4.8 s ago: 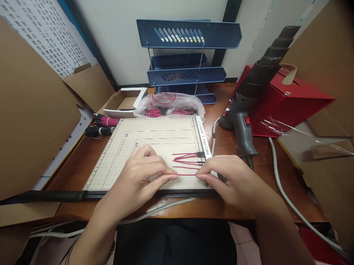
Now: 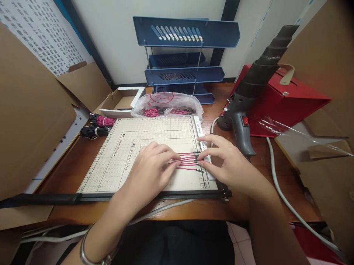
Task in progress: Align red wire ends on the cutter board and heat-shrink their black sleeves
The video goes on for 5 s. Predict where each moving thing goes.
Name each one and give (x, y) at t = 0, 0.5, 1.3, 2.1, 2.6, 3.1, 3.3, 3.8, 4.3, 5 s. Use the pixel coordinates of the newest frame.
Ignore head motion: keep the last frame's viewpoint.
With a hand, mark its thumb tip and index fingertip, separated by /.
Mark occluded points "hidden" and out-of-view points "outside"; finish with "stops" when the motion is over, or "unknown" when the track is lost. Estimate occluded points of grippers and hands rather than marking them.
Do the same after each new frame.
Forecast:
bunch of red wires with black sleeves: (188, 160) (186, 162) (191, 161) (188, 162) (185, 162) (196, 164) (195, 164) (190, 162) (187, 160) (190, 163)
left hand: (179, 160)/(181, 163) (178, 170)/(180, 170) (188, 163)/(188, 153) unknown
right hand: (201, 160)/(198, 164) (199, 163)/(198, 168) (202, 153)/(198, 154) unknown

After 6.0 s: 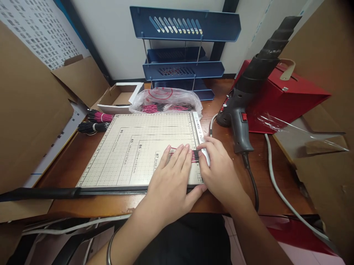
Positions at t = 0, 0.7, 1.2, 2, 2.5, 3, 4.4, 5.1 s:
left hand: (206, 184)/(193, 152) (202, 178)/(195, 151) (201, 177)/(194, 150) (204, 178)/(200, 152) (206, 174)/(192, 142) (211, 173)/(200, 147) (198, 189)/(187, 154) (198, 189)/(191, 156)
right hand: (202, 153)/(197, 151) (206, 148)/(200, 143) (202, 149)/(198, 141) (212, 145)/(209, 140) (211, 152)/(207, 147) (210, 156)/(205, 149) (201, 159)/(196, 159) (202, 155)/(196, 152)

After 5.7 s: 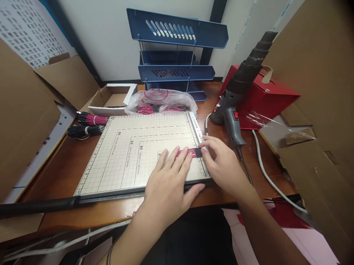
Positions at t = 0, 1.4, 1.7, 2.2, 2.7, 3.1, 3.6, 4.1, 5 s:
bunch of red wires with black sleeves: (189, 153) (193, 151) (196, 151) (195, 151) (189, 149) stops
red wire with black sleeve: hidden hidden hidden (194, 158) (195, 156) (197, 162) (196, 164) (195, 164) (192, 165)
left hand: (203, 183)/(192, 153) (192, 158)/(191, 148) (192, 150)/(191, 154) (192, 151)/(188, 155) (192, 155)/(193, 159) (195, 163)/(198, 167) (195, 163)/(197, 170) (195, 164)/(199, 167) (192, 165)/(196, 167)
right hand: (205, 147)/(199, 147) (206, 154)/(201, 145) (205, 158)/(200, 147) (206, 157)/(201, 147) (203, 158)/(200, 158) (204, 163)/(202, 165) (204, 163)/(203, 166) (203, 163)/(202, 165) (201, 165)/(200, 167)

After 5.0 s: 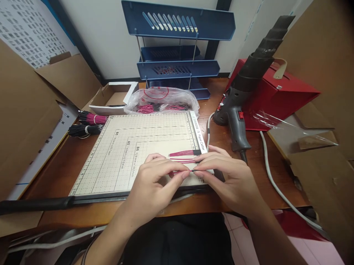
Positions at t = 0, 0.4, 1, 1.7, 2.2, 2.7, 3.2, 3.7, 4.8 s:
bunch of red wires with black sleeves: (184, 155) (184, 155) (187, 156) (186, 156) (188, 155) (190, 155) (192, 155) (191, 156) (184, 161)
red wire with black sleeve: (187, 172) (188, 165) (188, 164) hidden hidden hidden hidden hidden hidden
left hand: (187, 171)/(191, 174) (183, 174)/(185, 166) (196, 188)/(193, 164) (193, 185)/(189, 165) (194, 176)/(188, 152) (199, 169)/(192, 148) (196, 170)/(193, 150) (201, 173)/(196, 152) (185, 176)/(176, 150)
right hand: (197, 171)/(195, 174) (201, 165)/(197, 165) (202, 166)/(198, 164) (204, 162)/(200, 157) (213, 184)/(209, 175) unknown

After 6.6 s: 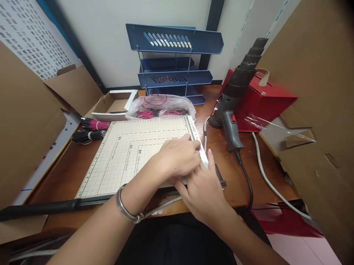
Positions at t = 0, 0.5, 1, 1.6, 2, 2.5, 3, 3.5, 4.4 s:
left hand: (194, 150)/(197, 156) (193, 151)/(197, 156) (181, 148)/(183, 149) (179, 161)/(184, 162) (179, 179)/(184, 163) (179, 180)/(183, 163) (179, 180)/(183, 163) (170, 161)/(173, 162) (178, 178)/(179, 158)
right hand: (172, 174)/(172, 154) (172, 174)/(172, 154) (172, 175)/(182, 150) (175, 173)/(184, 151) (177, 176)/(185, 151) (188, 176)/(187, 148) (181, 173)/(183, 152) (181, 174)/(182, 153) (181, 174)/(180, 154)

